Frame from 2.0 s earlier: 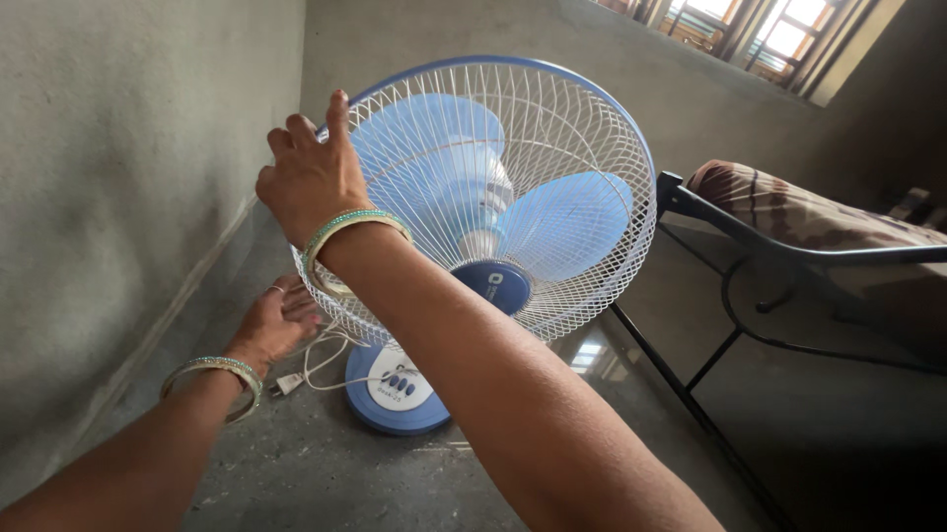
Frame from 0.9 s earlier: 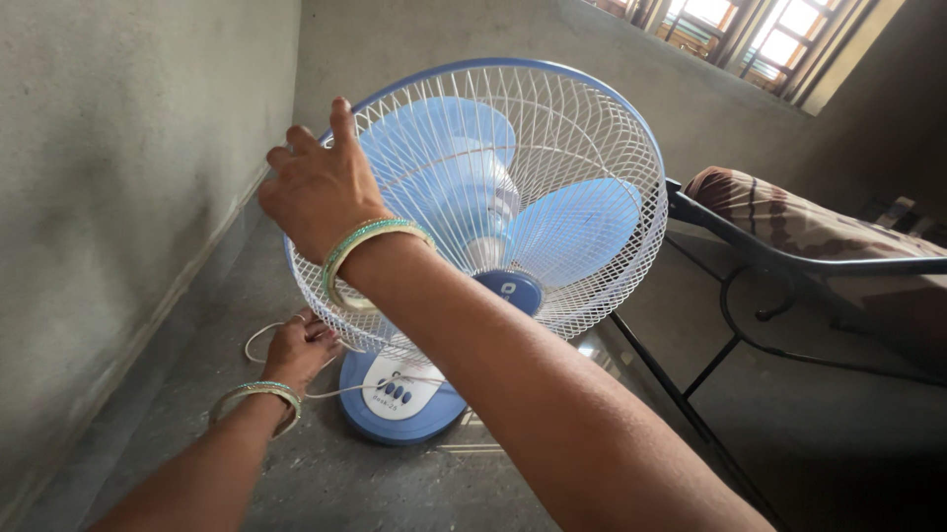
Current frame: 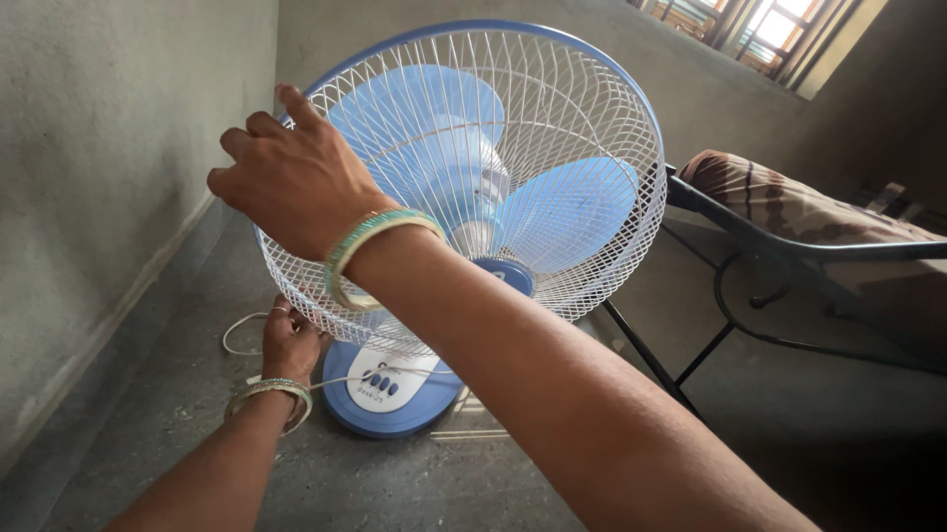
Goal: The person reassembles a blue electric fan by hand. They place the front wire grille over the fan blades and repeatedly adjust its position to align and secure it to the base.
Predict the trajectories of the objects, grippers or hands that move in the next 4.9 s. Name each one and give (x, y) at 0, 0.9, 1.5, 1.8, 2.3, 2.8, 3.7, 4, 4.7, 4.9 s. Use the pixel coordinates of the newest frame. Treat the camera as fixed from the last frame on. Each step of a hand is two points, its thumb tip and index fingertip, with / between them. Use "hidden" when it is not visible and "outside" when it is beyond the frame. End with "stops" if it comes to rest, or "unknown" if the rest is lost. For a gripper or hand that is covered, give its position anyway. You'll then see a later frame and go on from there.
round white wire fan grille with blue rim: (468, 199) (450, 193) (438, 204) (425, 206) (412, 200) (411, 201) (416, 196) (433, 207) (435, 189) (436, 182)
left hand: (318, 317)/(312, 295) (388, 343)/(380, 330) (398, 348)/(385, 334) (393, 348)/(380, 332) (412, 359)/(399, 343) (493, 369)/(488, 355) (587, 352)/(588, 348) (692, 280)/(687, 275) (690, 183)/(679, 185) (676, 208)/(676, 185)
right hand: (249, 191)/(237, 195) (428, 360)/(411, 381) (490, 353)/(487, 337) (485, 356)/(496, 339) (492, 351)/(496, 338) (572, 321)/(571, 301) (605, 296)/(601, 280) (610, 279)/(603, 274) (614, 290)/(620, 266) (616, 288)/(621, 264)

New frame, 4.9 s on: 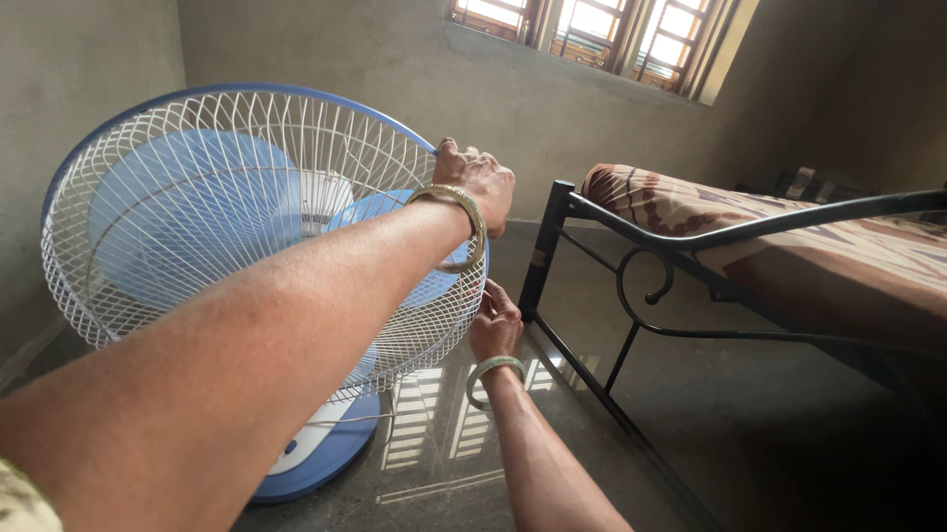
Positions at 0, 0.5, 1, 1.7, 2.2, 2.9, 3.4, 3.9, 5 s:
round white wire fan grille with blue rim: (263, 229) (261, 241) (264, 235) (280, 280) (284, 286) (276, 276) (265, 278) (273, 273) (278, 263)
left hand: (486, 220)/(488, 199) (479, 234)/(485, 210) (482, 231)/(487, 208) (378, 121)/(377, 121) (398, 151)/(378, 114) (310, 229)/(359, 101) (290, 186)/(282, 81) (217, 216)/(189, 103) (75, 166)/(95, 155)
right hand: (483, 301)/(484, 277) (480, 310)/(471, 275) (479, 299)/(474, 281) (442, 156)/(449, 139) (423, 139)/(417, 132) (375, 248)/(428, 146) (286, 228)/(331, 58) (251, 224)/(279, 82) (177, 249)/(159, 80)

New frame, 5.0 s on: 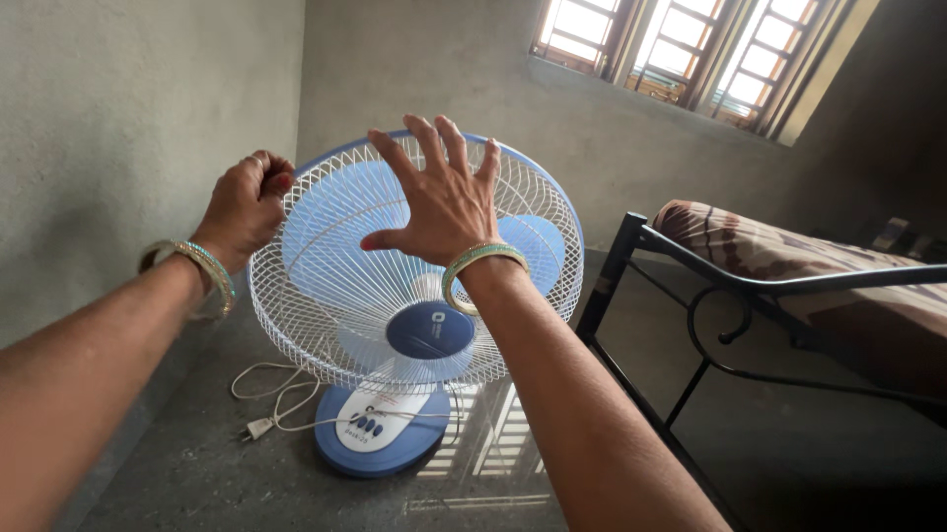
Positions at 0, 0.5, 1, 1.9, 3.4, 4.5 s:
left hand: (280, 186)/(293, 179) (258, 229)/(264, 217) (251, 232)/(255, 222) (284, 299)/(264, 284) (364, 251)/(306, 158) (431, 230)/(423, 126)
right hand: (361, 257)/(372, 134) (359, 254)/(373, 135) (357, 257)/(368, 139) (361, 252)/(377, 141) (490, 260)/(554, 174) (519, 275)/(565, 194)

